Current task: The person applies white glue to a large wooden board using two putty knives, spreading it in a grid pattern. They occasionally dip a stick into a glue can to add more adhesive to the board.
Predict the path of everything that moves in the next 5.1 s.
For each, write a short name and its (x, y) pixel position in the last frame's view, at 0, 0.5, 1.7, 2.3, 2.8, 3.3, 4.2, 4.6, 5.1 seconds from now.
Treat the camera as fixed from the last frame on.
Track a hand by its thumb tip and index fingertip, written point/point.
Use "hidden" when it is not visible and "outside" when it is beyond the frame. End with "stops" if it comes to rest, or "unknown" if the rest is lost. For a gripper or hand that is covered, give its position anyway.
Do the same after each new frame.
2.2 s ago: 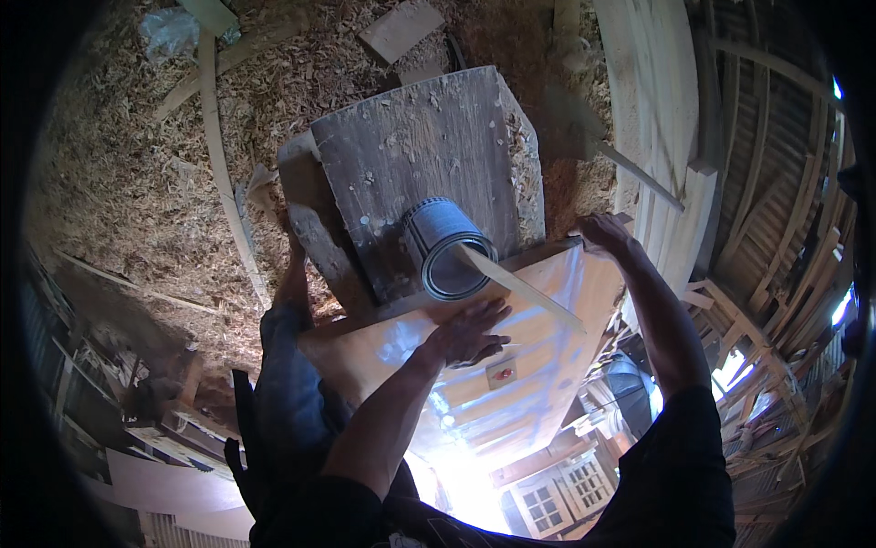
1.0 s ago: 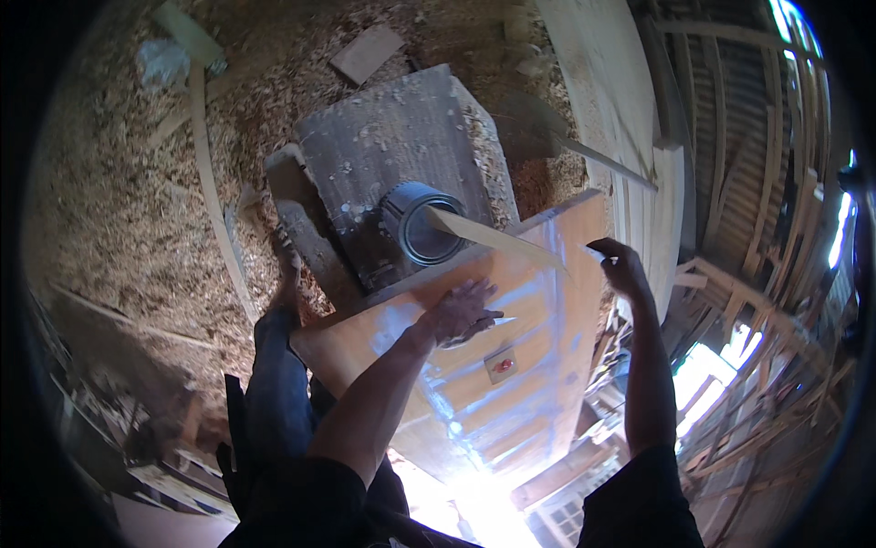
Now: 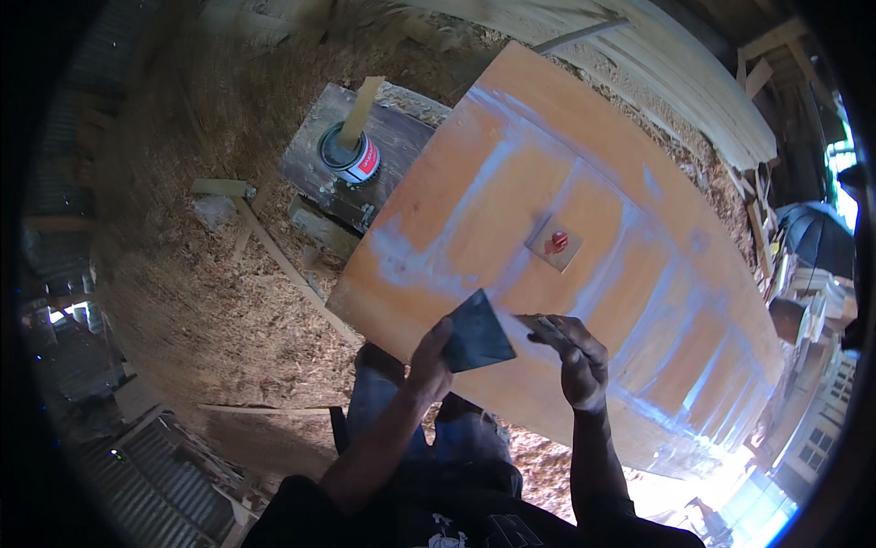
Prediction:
square metal putty scraper, lighter blue-grey: (476, 333) (519, 356) (478, 369) (436, 349) stops
square metal putty scraper, dark stained: (537, 325) (542, 358) (574, 375) (576, 366) (570, 353) (541, 383) (637, 211) (636, 203) (613, 193)
left hand: (441, 320)/(466, 310) (498, 344)/(521, 341) (472, 380)/(478, 363) (432, 347)/(436, 320) (435, 344)/(438, 314) (430, 340)/(434, 312) (434, 356)/(429, 322) stops
right hand: (567, 357)/(551, 324) (534, 403)/(535, 376) (582, 377)/(572, 363) (563, 388)/(572, 365) (558, 372)/(559, 355) (542, 394)/(545, 375) (634, 221)/(628, 207) (635, 207)/(628, 198) (613, 203)/(606, 190)

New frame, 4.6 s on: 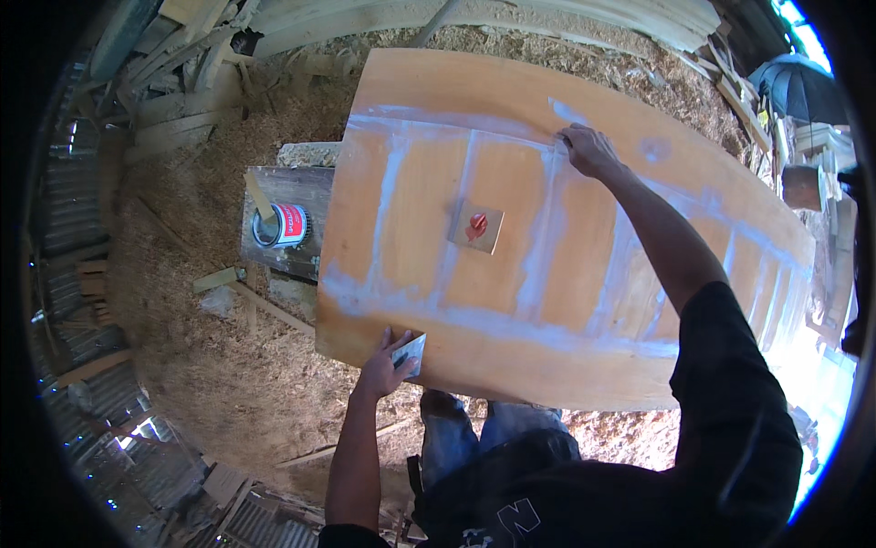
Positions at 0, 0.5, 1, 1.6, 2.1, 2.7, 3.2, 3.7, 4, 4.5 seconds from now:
square metal putty scraper, dark stained: (563, 142) (532, 144) (512, 125) (553, 158) (549, 207) (590, 294) (544, 250) (553, 249) (539, 284) (529, 292)
right hand: (562, 147)/(553, 141) (535, 155)/(524, 144) (523, 127)/(514, 126) (567, 165)/(556, 162) (561, 215)/(552, 211) (597, 306)/(588, 289) (555, 272)/(537, 264) (557, 271)/(542, 262) (546, 311)/(531, 299) (535, 314)/(529, 296)

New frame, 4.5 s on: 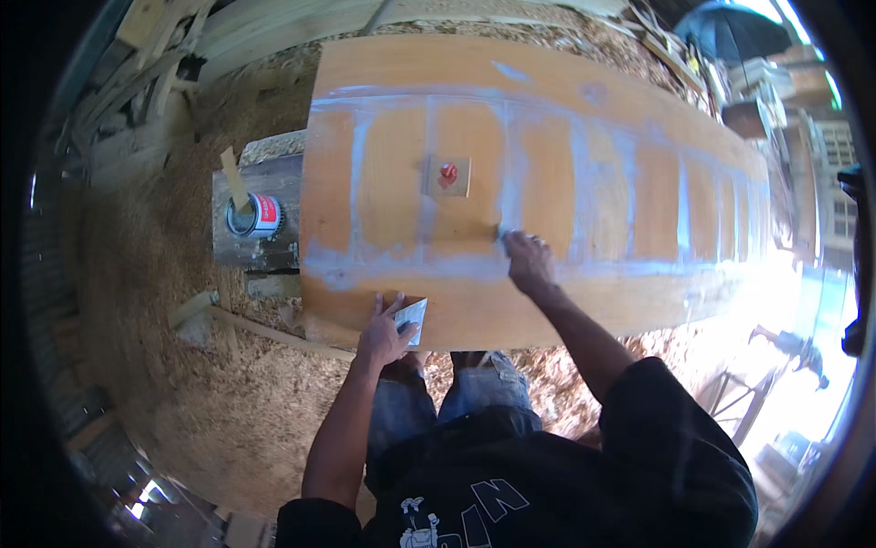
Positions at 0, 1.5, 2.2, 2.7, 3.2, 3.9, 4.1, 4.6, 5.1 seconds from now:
square metal putty scraper, lighter blue-grey: (411, 321) (600, 210) (591, 229) (589, 238) (511, 313) (511, 313) (508, 317) (511, 311) (524, 313)
square metal putty scraper, dark stained: (508, 236) (650, 205) (613, 236) (605, 247) (613, 188) (608, 207) (619, 179) (604, 206) (555, 287)
left hand: (417, 329)/(402, 299) (594, 206)/(600, 205) (582, 222)/(579, 224) (596, 250)/(590, 226) (517, 315)/(506, 306) (520, 320)/(508, 311) (519, 325)/(506, 314) (526, 323)/(509, 311) (535, 319)/(520, 304)
right hand: (519, 255)/(509, 240) (655, 240)/(660, 215) (621, 254)/(616, 234) (617, 238)/(600, 232) (608, 207)/(600, 184) (612, 213)/(598, 200) (619, 194)/(609, 179) (610, 214)/(599, 210) (573, 290)/(554, 290)

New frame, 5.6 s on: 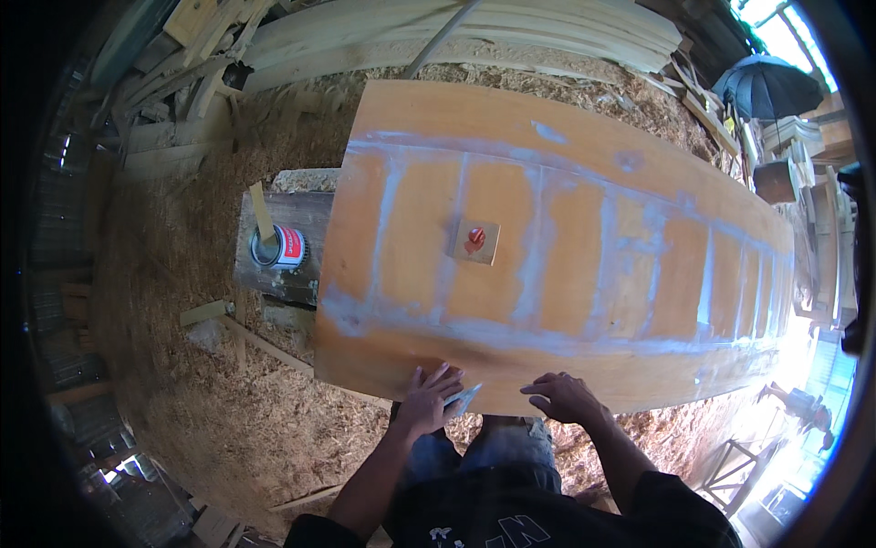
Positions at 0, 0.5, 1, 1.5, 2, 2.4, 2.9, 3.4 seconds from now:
square metal putty scraper, dark stained: (534, 395) (569, 306) (594, 215) (608, 140) (596, 129) (587, 112) (573, 126) (546, 339)
left hand: (462, 404)/(463, 385) (458, 414)/(462, 387) (457, 414)/(454, 383) (462, 400)/(454, 375) (461, 401)/(453, 378) (462, 398)/(455, 378) (462, 398)/(453, 377) (459, 387)/(449, 369)
right hand: (534, 401)/(526, 392) (548, 391)/(541, 380) (593, 385)/(582, 377) (612, 149)/(602, 142) (607, 139)/(597, 133) (591, 122)/(582, 116) (584, 136)/(575, 134) (550, 332)/(542, 324)

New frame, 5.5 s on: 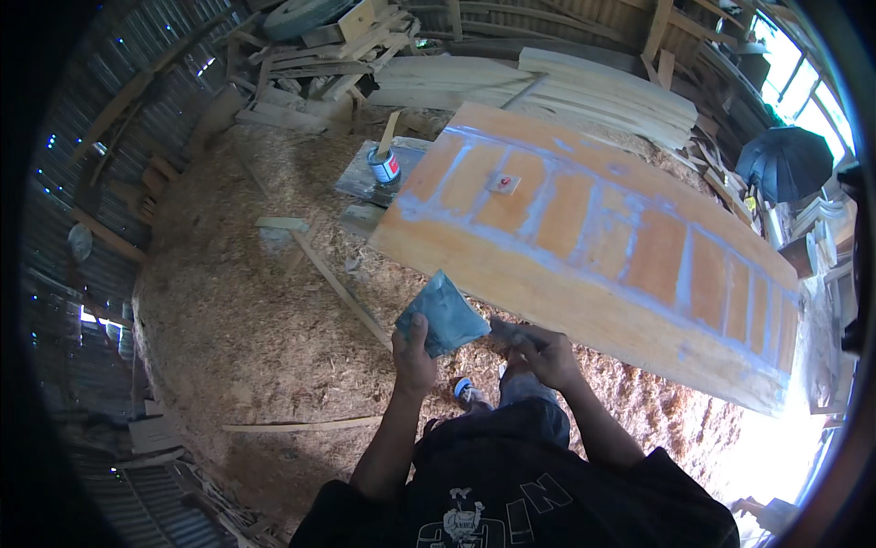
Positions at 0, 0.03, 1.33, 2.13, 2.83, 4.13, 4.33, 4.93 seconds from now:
square metal putty scraper, lighter blue-grey: (443, 315) (440, 314) (434, 318) (441, 303) (444, 312) (450, 290) (451, 295) (407, 279)
square metal putty scraper, dark stained: (512, 334) (515, 334) (501, 290) (485, 323) (458, 363) (497, 283) (495, 280) (506, 263)
left hand: (415, 317)/(430, 304) (413, 315)/(428, 302) (403, 317)/(419, 305) (422, 292)/(428, 278) (427, 301)/(440, 301) (448, 310)/(444, 275) (452, 311)/(456, 291) (366, 290)/(389, 269)
right hand: (515, 341)/(514, 317) (518, 337)/(518, 316) (517, 301)/(523, 282) (482, 345)/(477, 302) (478, 368)/(462, 338) (514, 275)/(516, 246) (509, 267)/(510, 241) (529, 242)/(525, 224)

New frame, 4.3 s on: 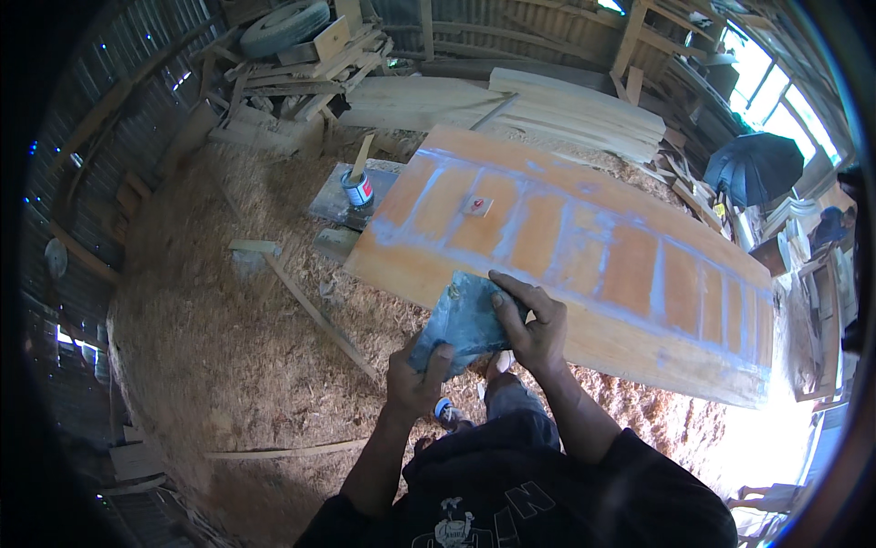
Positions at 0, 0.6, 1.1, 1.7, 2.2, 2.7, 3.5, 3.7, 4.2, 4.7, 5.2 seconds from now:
square metal putty scraper, lighter blue-grey: (438, 329) (393, 314) (364, 318) (399, 333) (362, 336) (395, 333) (388, 332) (381, 330) (376, 327) (382, 325) (391, 335)
square metal putty scraper, dark stained: (482, 314) (491, 296) (427, 326) (437, 315) (461, 285) (440, 277) (428, 296) (431, 299) (427, 317) (430, 342) (431, 369)
left hand: (440, 345)/(442, 324) (353, 326)/(373, 304) (370, 350)/(366, 326) (410, 349)/(411, 334) (326, 346)/(346, 330) (360, 347)/(382, 330) (361, 342)/(375, 327) (357, 337)/(354, 311) (353, 332)/(347, 301) (360, 325)/(349, 293) (375, 331)/(378, 307)
right hand: (494, 301)/(495, 275) (513, 275)/(508, 258) (439, 312)/(443, 295) (443, 306)/(445, 278) (470, 275)/(476, 243) (470, 262)/(453, 250) (433, 305)/(429, 278) (435, 306)/(429, 278) (420, 335)/(410, 300) (421, 360)/(411, 314) (426, 374)/(422, 352)

